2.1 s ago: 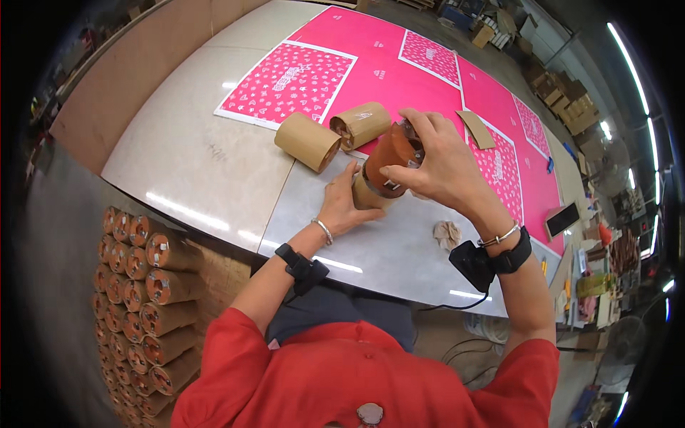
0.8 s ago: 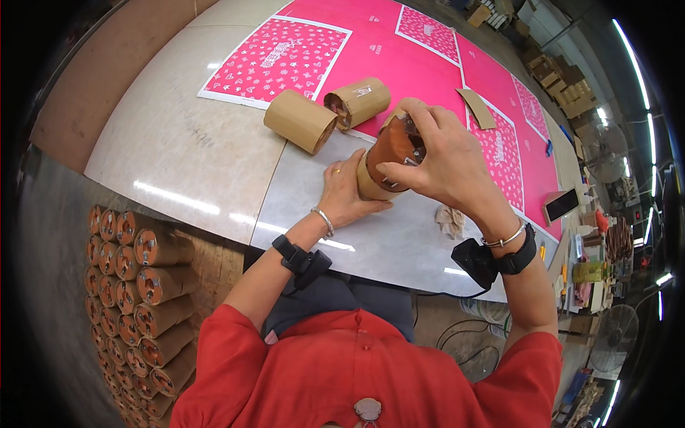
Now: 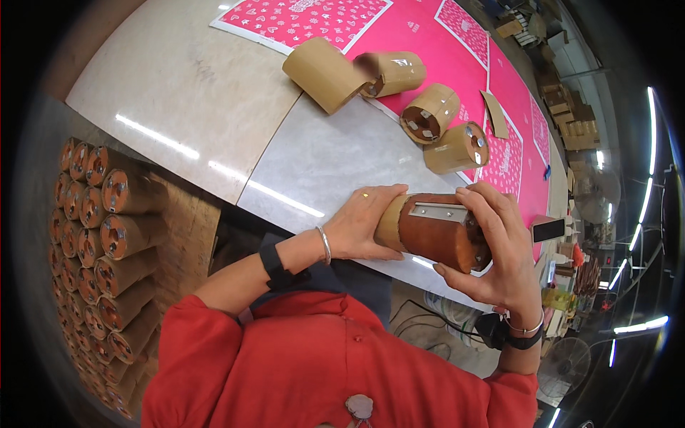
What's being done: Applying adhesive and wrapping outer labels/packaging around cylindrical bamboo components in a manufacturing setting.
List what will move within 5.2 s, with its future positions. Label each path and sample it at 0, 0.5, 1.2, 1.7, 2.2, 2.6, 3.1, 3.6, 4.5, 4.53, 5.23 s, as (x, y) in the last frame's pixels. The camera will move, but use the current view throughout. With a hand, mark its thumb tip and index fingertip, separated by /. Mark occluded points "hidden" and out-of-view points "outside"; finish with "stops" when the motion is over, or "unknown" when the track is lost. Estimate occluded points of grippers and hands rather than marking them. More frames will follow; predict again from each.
brown wooden cylinder with metal brackets: (441, 230) (422, 211) (439, 244) (442, 278) (441, 282) (441, 281) (436, 264) (433, 251) (454, 273) (454, 272) (434, 260)
tan cardboard sleeve: (390, 223) (388, 218) (394, 212) (398, 213) (415, 199) (425, 200) (423, 199) (431, 201) hidden hidden (440, 265)
left hand: (397, 256)/(406, 186) (400, 261)/(410, 193) (392, 291)/(422, 211) (391, 281)/(423, 222) (397, 242)/(398, 227) (398, 239)/(398, 230) (398, 239)/(398, 230) (400, 235)/(396, 227) (429, 256)/(405, 224) (429, 256)/(405, 223) (397, 255)/(383, 223)
right hand: (448, 261)/(463, 194) (452, 273)/(465, 204) (454, 295)/(459, 257) (448, 333)/(460, 275) (447, 333)/(456, 283) (446, 331)/(455, 279) (437, 293)/(442, 255) (436, 281)/(443, 241) (461, 264)/(430, 234) (460, 264)/(429, 234) (414, 255)/(407, 229)

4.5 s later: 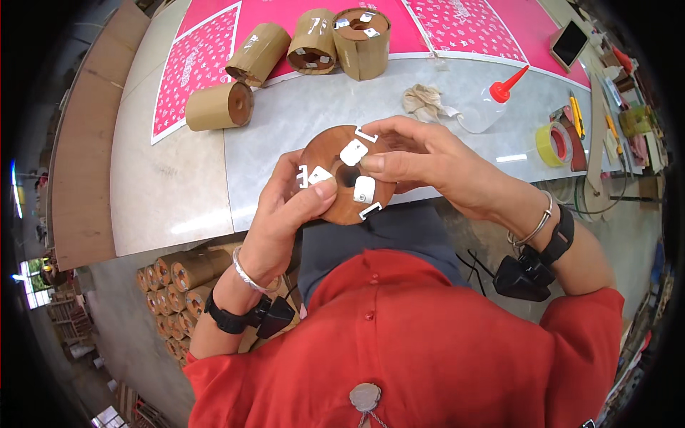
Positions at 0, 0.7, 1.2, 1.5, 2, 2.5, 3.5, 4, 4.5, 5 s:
brown wooden cylinder with metal brackets: (348, 174) (358, 170) (275, 259) (237, 338) (276, 401) (277, 406) (250, 385) (250, 385) hidden hidden
tan cardboard sleeve: hidden (358, 173) (300, 250) (250, 337) (274, 394) (283, 402) (257, 379) (257, 379) hidden hidden
brown wooden cylinder with metal brackets: (361, 26) (361, 26) (361, 26) (361, 26) (361, 26) (361, 26) (376, 110) (395, 87) (350, 155) (339, 161)
tan cardboard sleeve: (363, 50) (363, 50) (363, 50) (363, 50) (363, 50) (363, 50) (385, 125) (398, 98) (358, 161) (348, 167)
left hand: (326, 175)/(323, 155) (356, 185)/(344, 162) (400, 211)/(345, 155) (315, 261)/(251, 244) (281, 386)/(278, 391) (298, 371)/(293, 377) (340, 127)/(335, 138) (362, 113)/(357, 111) (316, 156)/(308, 163) (305, 149)/(297, 163)
right hand: (368, 156)/(362, 143) (375, 173)/(371, 150) (394, 159)/(383, 141) (310, 213)/(299, 205) (340, 211)/(339, 208) (367, 181)/(366, 176) (370, 148)/(338, 94) (416, 74)/(414, 73) (380, 138)/(400, 149) (374, 147)/(392, 156)

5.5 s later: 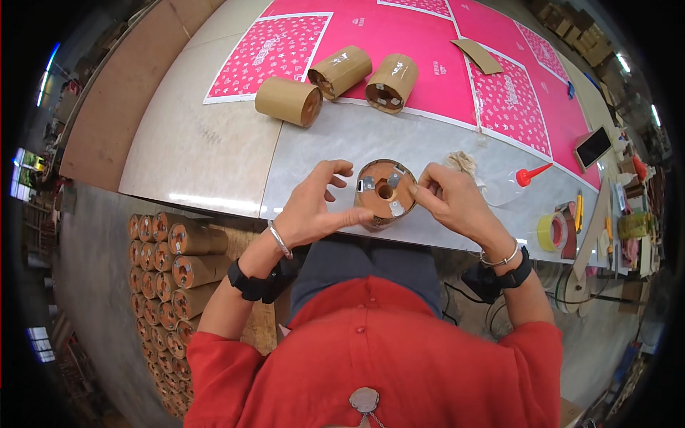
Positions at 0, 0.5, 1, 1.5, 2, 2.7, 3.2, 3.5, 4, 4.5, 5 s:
brown wooden cylinder with metal brackets: (384, 190) (382, 192) (391, 205) (388, 196) (387, 210) (391, 211) (396, 199) (396, 199) (391, 200) (392, 197) (382, 208)
tan cardboard sleeve: (383, 199) (382, 200) (391, 209) (387, 200) (387, 211) (391, 212) (403, 185) (437, 103) (387, 122) stops
crumpled off-white rag: (460, 164) (460, 164) (460, 164) (460, 164) (460, 164) (460, 164) (460, 164) (460, 164) (460, 159) (412, 193) (380, 184)
left hand: (366, 210)/(350, 170) (359, 192)/(346, 193) (363, 192)/(353, 194) (366, 190)/(362, 181) (364, 194)/(367, 192) (368, 189)/(362, 189) (373, 161)/(360, 162) (379, 219)/(359, 146) (393, 236)/(376, 177) (408, 230)/(381, 174) (408, 229)/(384, 178)
right hand: (416, 188)/(428, 193) (413, 181)/(424, 183) (422, 197)/(433, 199) (409, 219)/(404, 197) (397, 236)/(402, 220) (427, 209)/(436, 210) (441, 171)/(453, 180) (474, 95)/(478, 103) (446, 161)/(456, 152) (428, 210)/(415, 191) (388, 200)/(387, 186)

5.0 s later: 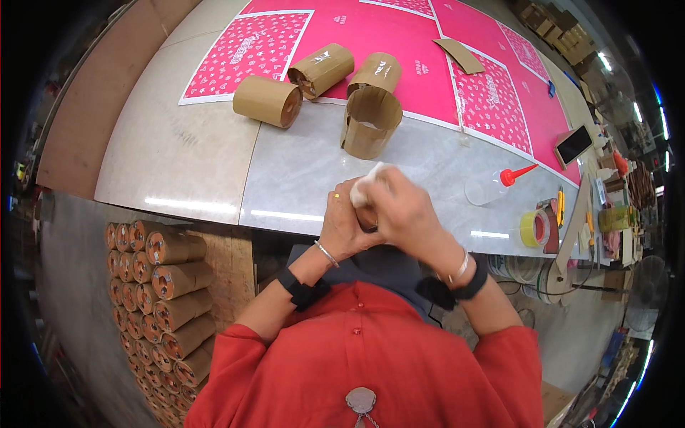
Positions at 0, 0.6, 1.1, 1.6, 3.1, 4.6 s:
brown wooden cylinder with metal brackets: (366, 210) (380, 200) (379, 199) (381, 198) (391, 185) (383, 200)
crumpled off-white rag: (365, 186) (406, 201) (398, 191) (422, 168) (394, 179) (414, 262)
left hand: (392, 230)/(367, 180) (390, 229)/(367, 177) (391, 230)/(369, 177) (390, 227)/(366, 178) (402, 209)/(376, 164) (397, 274)/(395, 261)
right hand: (372, 202)/(371, 188) (410, 221)/(403, 206) (411, 219)/(400, 196) (414, 165)/(422, 154) (393, 191)/(387, 173) (416, 264)/(411, 247)

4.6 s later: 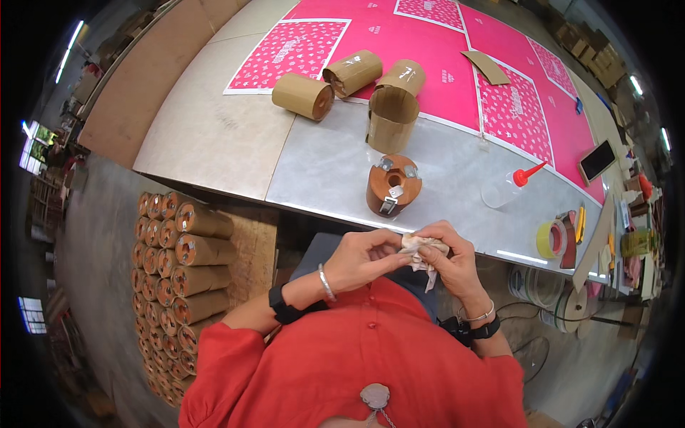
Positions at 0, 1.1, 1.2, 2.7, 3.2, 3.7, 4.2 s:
brown wooden cylinder with metal brackets: (393, 186) (394, 188) (395, 187) (402, 192) (411, 181) (413, 198) (422, 195)
crumpled off-white rag: (422, 254) (419, 174) (419, 173) (431, 178) (383, 187) (447, 176) (386, 199)
left hand: (402, 261)/(402, 249) (394, 222)/(367, 176) (394, 222)/(368, 176) (397, 232)/(377, 178) (394, 222)/(389, 177) (393, 230)/(393, 183) (400, 230)/(393, 183)
right hand: (421, 250)/(417, 234) (414, 188)/(424, 166) (415, 187)/(425, 166) (431, 184)/(429, 172) (396, 187)/(398, 178) (442, 185)/(441, 173) (401, 202)/(402, 196)

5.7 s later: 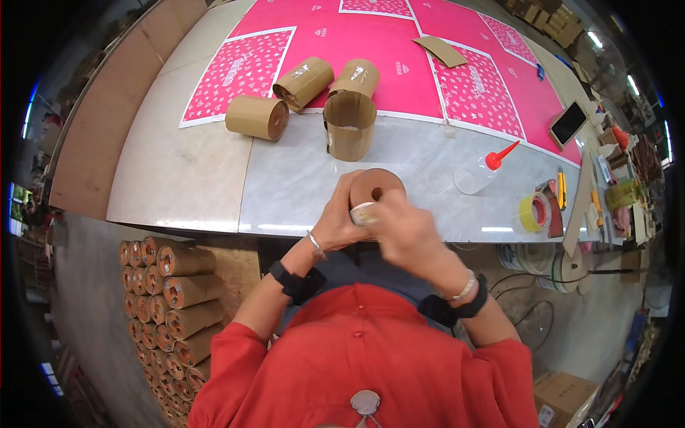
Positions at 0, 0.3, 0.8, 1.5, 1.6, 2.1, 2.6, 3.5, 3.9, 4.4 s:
brown wooden cylinder with metal brackets: (376, 197) (378, 195) (384, 192) (377, 194) (380, 191) (388, 192) (403, 221) (390, 215) (393, 212) (395, 210)
tan cardboard sleeve: (349, 125) (349, 125) (349, 125) (349, 125) (349, 125) (349, 125) (350, 129) (317, 210) (325, 213) (331, 215)
crumpled off-white rag: (364, 214) (386, 192) (369, 206) (400, 154) (425, 155) (430, 168) stops
left hand: (380, 228)/(361, 167) (391, 226)/(369, 170) (393, 223)/(368, 171) (391, 224)/(365, 170) (393, 222)/(369, 168) (395, 224)/(374, 161) (352, 141)/(354, 111) (296, 199)/(307, 191) (306, 209)/(315, 197) (318, 208)/(324, 196)
right hand: (380, 216)/(378, 206) (394, 203)/(389, 188) (381, 221)/(377, 209) (398, 158)/(403, 153) (422, 158)/(429, 153) (435, 194)/(406, 179) (420, 215)/(414, 190) (397, 215)/(406, 181) (397, 210)/(403, 183) (390, 214)/(407, 180)

